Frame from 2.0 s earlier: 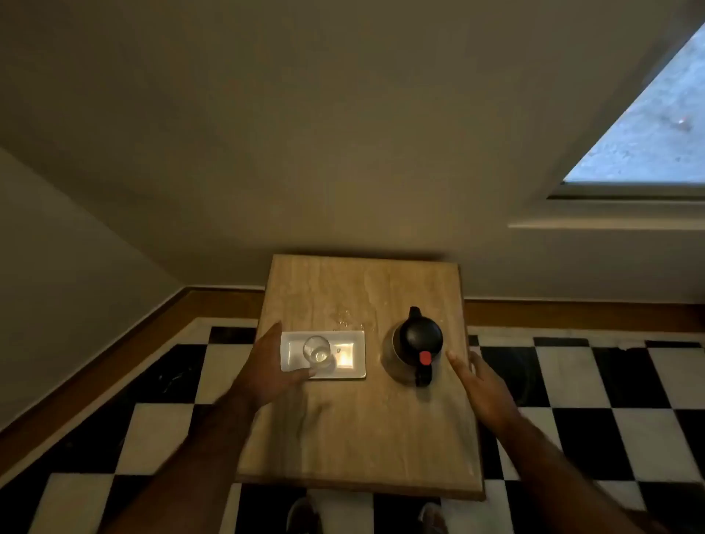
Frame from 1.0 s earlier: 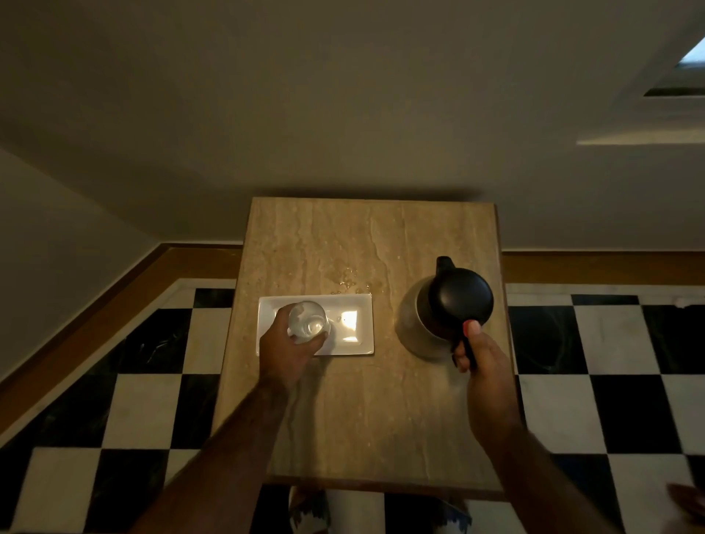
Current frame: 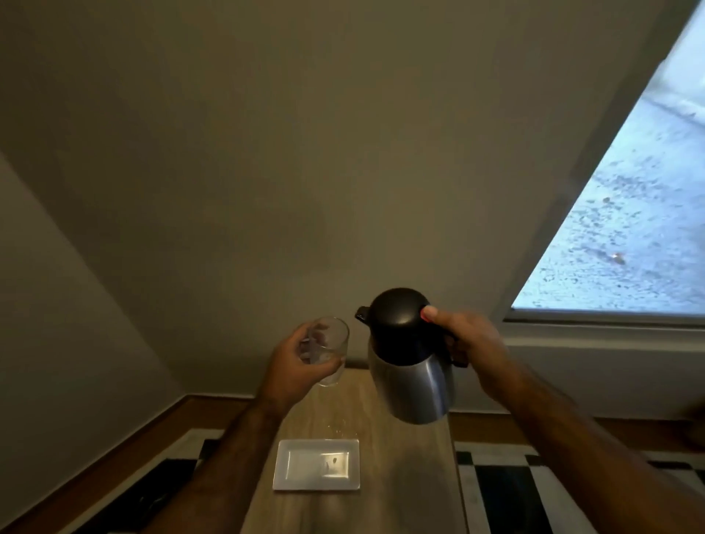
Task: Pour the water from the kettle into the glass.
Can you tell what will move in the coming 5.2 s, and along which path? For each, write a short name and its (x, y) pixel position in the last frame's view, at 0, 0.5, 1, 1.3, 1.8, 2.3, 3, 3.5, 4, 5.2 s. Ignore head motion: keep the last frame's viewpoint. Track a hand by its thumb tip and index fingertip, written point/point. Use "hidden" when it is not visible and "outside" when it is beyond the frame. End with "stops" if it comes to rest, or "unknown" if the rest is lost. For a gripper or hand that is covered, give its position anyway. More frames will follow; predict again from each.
steel kettle with black lid: (408, 357) (426, 305) (424, 282) (421, 283) (404, 277) (399, 271) (400, 270) (397, 271) (394, 269) (390, 280)
clear drinking glass: (327, 350) (332, 327) (333, 332) (330, 333) (322, 336) (320, 337) (321, 336) (318, 339) (316, 341) (315, 351)
left hand: (343, 360)/(330, 328) (350, 333)/(334, 299) (352, 333)/(333, 301) (350, 332)/(330, 302) (343, 335)/(322, 302) (340, 335)/(319, 303) (340, 335)/(317, 304) (341, 337)/(317, 308) (338, 339)/(314, 309) (336, 348)/(312, 316)
right hand: (428, 312)/(450, 348) (396, 238)/(430, 265) (357, 230)/(396, 241) (346, 240)/(383, 247) (323, 247)/(363, 246) (309, 247)/(353, 240) (308, 248)/(354, 239) (304, 250)/(352, 240) (303, 251)/(350, 240) (295, 261)/(344, 251)

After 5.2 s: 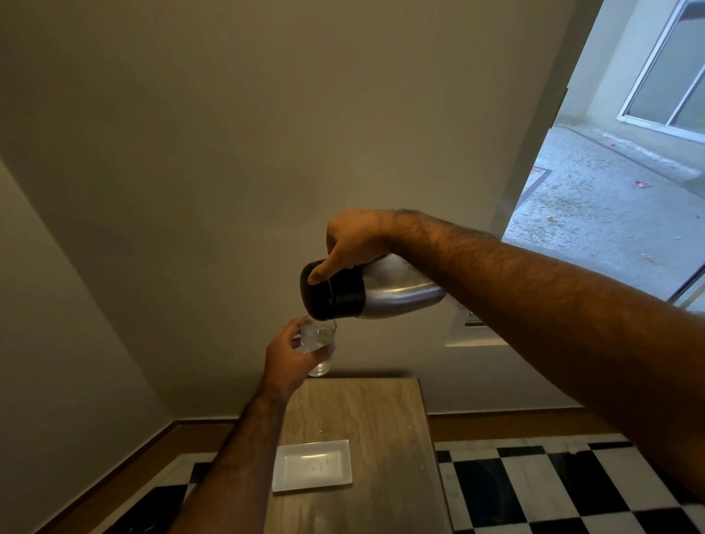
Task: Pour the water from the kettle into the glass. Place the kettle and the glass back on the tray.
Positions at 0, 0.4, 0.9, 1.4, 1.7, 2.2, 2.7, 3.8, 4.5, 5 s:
steel kettle with black lid: (372, 287) (375, 290) (372, 292) (374, 297) (375, 301) (382, 328) (394, 345) (382, 419) (379, 428) (378, 433)
clear drinking glass: (318, 346) (316, 347) (317, 348) (316, 351) (314, 349) (315, 353) (318, 382) (313, 453) stops
left hand: (335, 342)/(314, 320) (333, 346)/(311, 322) (334, 345)/(311, 324) (334, 348)/(313, 327) (333, 348)/(309, 324) (332, 357)/(308, 334) (335, 391)/(311, 368) (324, 461)/(311, 442) (326, 463)/(311, 444) (335, 454)/(305, 431)
right hand: (309, 277)/(340, 269) (313, 275)/(343, 269) (310, 280)/(341, 273) (313, 283)/(344, 278) (321, 272)/(350, 277) (403, 268)/(401, 302) (422, 327)/(411, 348) (403, 419)/(392, 425) (399, 438)/(388, 445) (403, 429)/(400, 428)

